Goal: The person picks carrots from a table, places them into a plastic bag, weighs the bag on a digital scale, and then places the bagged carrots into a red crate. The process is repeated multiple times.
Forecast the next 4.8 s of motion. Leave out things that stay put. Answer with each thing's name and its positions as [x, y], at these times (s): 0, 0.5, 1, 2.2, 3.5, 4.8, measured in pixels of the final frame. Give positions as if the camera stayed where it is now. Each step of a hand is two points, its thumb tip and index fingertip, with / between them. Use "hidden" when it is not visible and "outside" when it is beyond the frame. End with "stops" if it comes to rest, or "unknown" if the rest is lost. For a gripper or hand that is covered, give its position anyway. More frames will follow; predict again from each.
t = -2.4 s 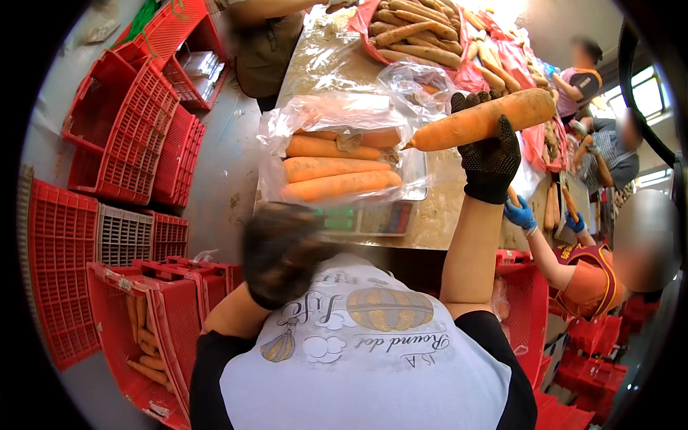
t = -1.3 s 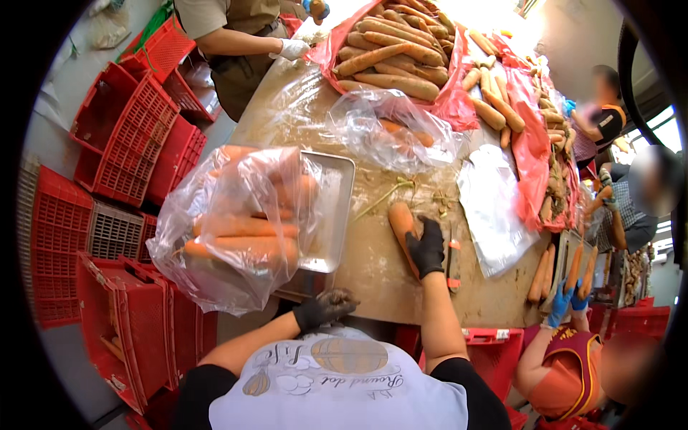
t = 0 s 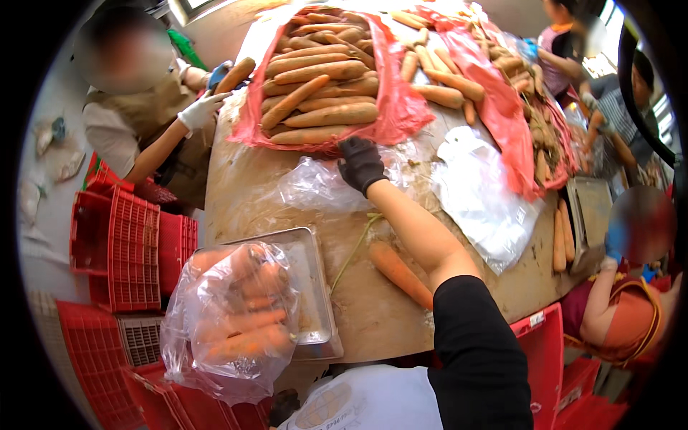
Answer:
clear plastic bag of carrots: [231, 317] [231, 317] [231, 317] [220, 311] [217, 315] [218, 299]
tapered orange carrot: hidden hidden hidden hidden [242, 275] [268, 285]
crumpled, nearly empty clear bag with carrots: [333, 183] [335, 183] [353, 175] stops
left hand: [292, 394]/[290, 399] [284, 387]/[283, 387] [289, 371]/[286, 371] [220, 327]/[193, 319] [196, 353]/[182, 335] [236, 314]/[219, 298]
right hand: [345, 162]/[345, 145] [349, 204]/[349, 199] [446, 252]/[447, 247] [284, 281]/[256, 253] [273, 286]/[277, 273] [295, 329]/[302, 329]

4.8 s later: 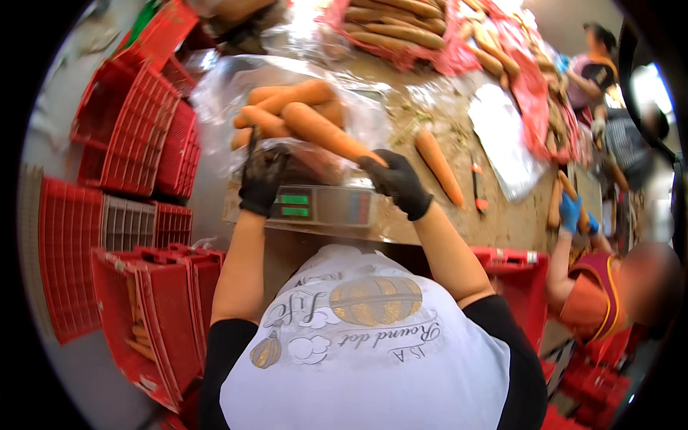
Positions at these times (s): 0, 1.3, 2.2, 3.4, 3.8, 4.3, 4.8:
clear plastic bag of carrots: [290, 118] [268, 134] [268, 134] [268, 134] [280, 124] [298, 130] [310, 126]
thick orange carrot: [439, 167] [439, 167] [296, 115] [317, 130] stops
tapered orange carrot: [328, 133] [414, 192] [402, 208] stops
left hand: [284, 155]/[271, 136] [257, 227]/[252, 216] [277, 228]/[276, 218] [244, 235]/[244, 226] [292, 130]/[283, 110] [309, 131]/[294, 107] [314, 135]/[314, 115]
right hand: [365, 158]/[363, 169] [438, 208]/[444, 204] [336, 141]/[332, 115] [422, 125]/[421, 118] [305, 106]/[289, 96] [392, 87]/[386, 88] [410, 103]/[410, 96]

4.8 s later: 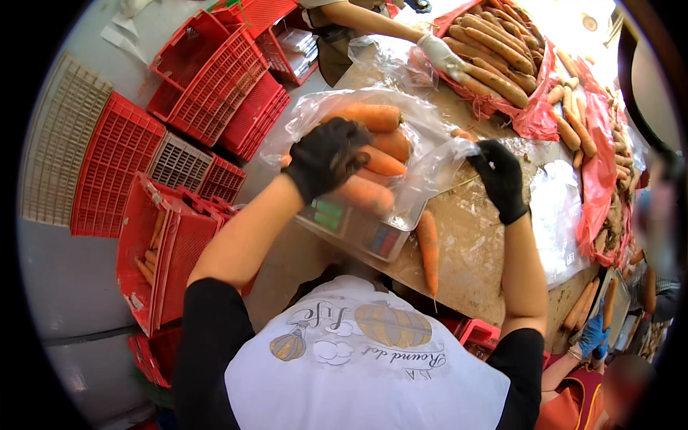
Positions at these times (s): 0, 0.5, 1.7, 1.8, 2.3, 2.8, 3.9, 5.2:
clear plastic bag of carrots: [360, 150] [339, 144] [287, 144] [292, 147] [300, 148] [309, 152] [313, 141] [298, 141]
thick orange carrot: [376, 160] [376, 160] [329, 141] [322, 147] [326, 159] [326, 159] hidden hidden
left hand: [361, 161]/[367, 141] [318, 184]/[303, 134] [220, 124]/[232, 101] [221, 127]/[232, 105] [234, 145]/[250, 119] [252, 167]/[260, 164] [308, 173]/[312, 168] [301, 141]/[319, 126]
right hand: [467, 158]/[470, 150] [459, 180]/[458, 167] [359, 177]/[356, 153] [362, 182]/[349, 166] [397, 193]/[398, 168] [440, 202]/[431, 200] [355, 162]/[356, 152] [351, 133]/[360, 98]

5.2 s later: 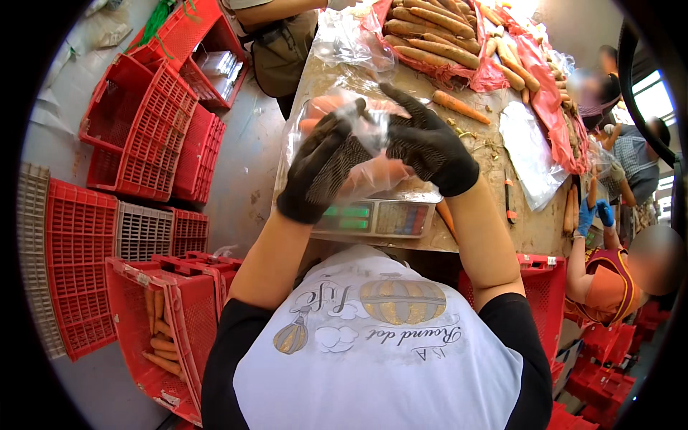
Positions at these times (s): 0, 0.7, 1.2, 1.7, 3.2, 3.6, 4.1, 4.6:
clear plastic bag of carrots: [355, 145] [348, 146] [356, 153] [356, 128] [501, 307] [510, 302] stops
tapered orange carrot: [446, 218] [446, 218] [446, 218] [446, 218] [446, 218] [448, 204] [445, 198] [484, 173]
left hand: [337, 147]/[347, 127] [354, 216]/[363, 206] [355, 162]/[351, 123] [359, 85]/[361, 76] [494, 270]/[500, 259] [377, 222]/[380, 212] [389, 203]/[392, 192] [441, 222]/[442, 213]
right hand: [397, 126]/[385, 92] [385, 104]/[394, 99] [372, 132]/[366, 119] [462, 278]/[461, 268] [509, 301]/[517, 290] [449, 220]/[458, 201] [441, 211]/[448, 197] [477, 174]/[476, 158]

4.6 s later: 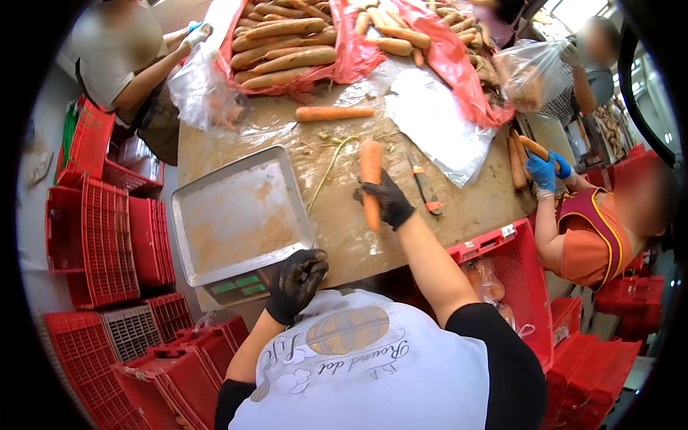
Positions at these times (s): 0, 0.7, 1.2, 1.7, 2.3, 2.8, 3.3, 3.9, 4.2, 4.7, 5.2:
tapered orange carrot: [371, 183] [323, 207] stops
clear plastic bag of carrots: [529, 77] [498, 128] [475, 136] [486, 133] [472, 177] [208, 214] [216, 219] [216, 217] [216, 217] [223, 217] [208, 251]
left hand: [321, 269]/[319, 259] [321, 276]/[319, 267] [338, 270]/[336, 260] [340, 271]/[337, 262] [348, 236]/[377, 237] [222, 231]/[206, 207] [216, 258]/[222, 245] [143, 314]/[146, 304] [152, 213]/[143, 199] [190, 227]/[187, 220] [144, 324]/[145, 304]
right hand: [365, 186]/[364, 164] [451, 117]/[477, 111] [511, 92]/[509, 97] [522, 88]/[521, 82] [553, 17]/[555, 3] [222, 17]/outside [331, 202]/[330, 186] [388, 163]/[384, 151] [229, 159]/[206, 141] [246, 248]/[236, 219] [274, 201]/[273, 170]

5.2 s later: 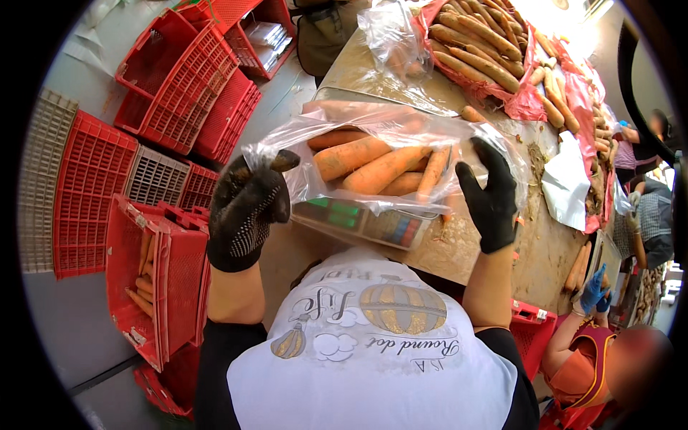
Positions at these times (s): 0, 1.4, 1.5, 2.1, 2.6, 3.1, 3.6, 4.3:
clear plastic bag of carrots: [376, 159] [365, 145] [361, 148] [374, 144] [374, 144] [374, 144] [386, 145] [373, 146]
medium orange carrot: [432, 174] [394, 107] [402, 118] [515, 193] [514, 190] [492, 212] [466, 206] [471, 209]
left hand: [262, 172]/[279, 153] [294, 148]/[297, 138] [289, 144]/[289, 134] [224, 174]/[228, 165] [246, 164]/[250, 155] [386, 162]/[394, 148] [388, 185]/[388, 176] [353, 219]/[354, 209]
right hand: [458, 166]/[473, 143] [444, 108]/[435, 134] [465, 125]/[446, 137] [532, 201]/[521, 203] [527, 208]/[520, 212] [511, 228]/[507, 225] [473, 229]/[471, 221] [503, 190]/[509, 175]

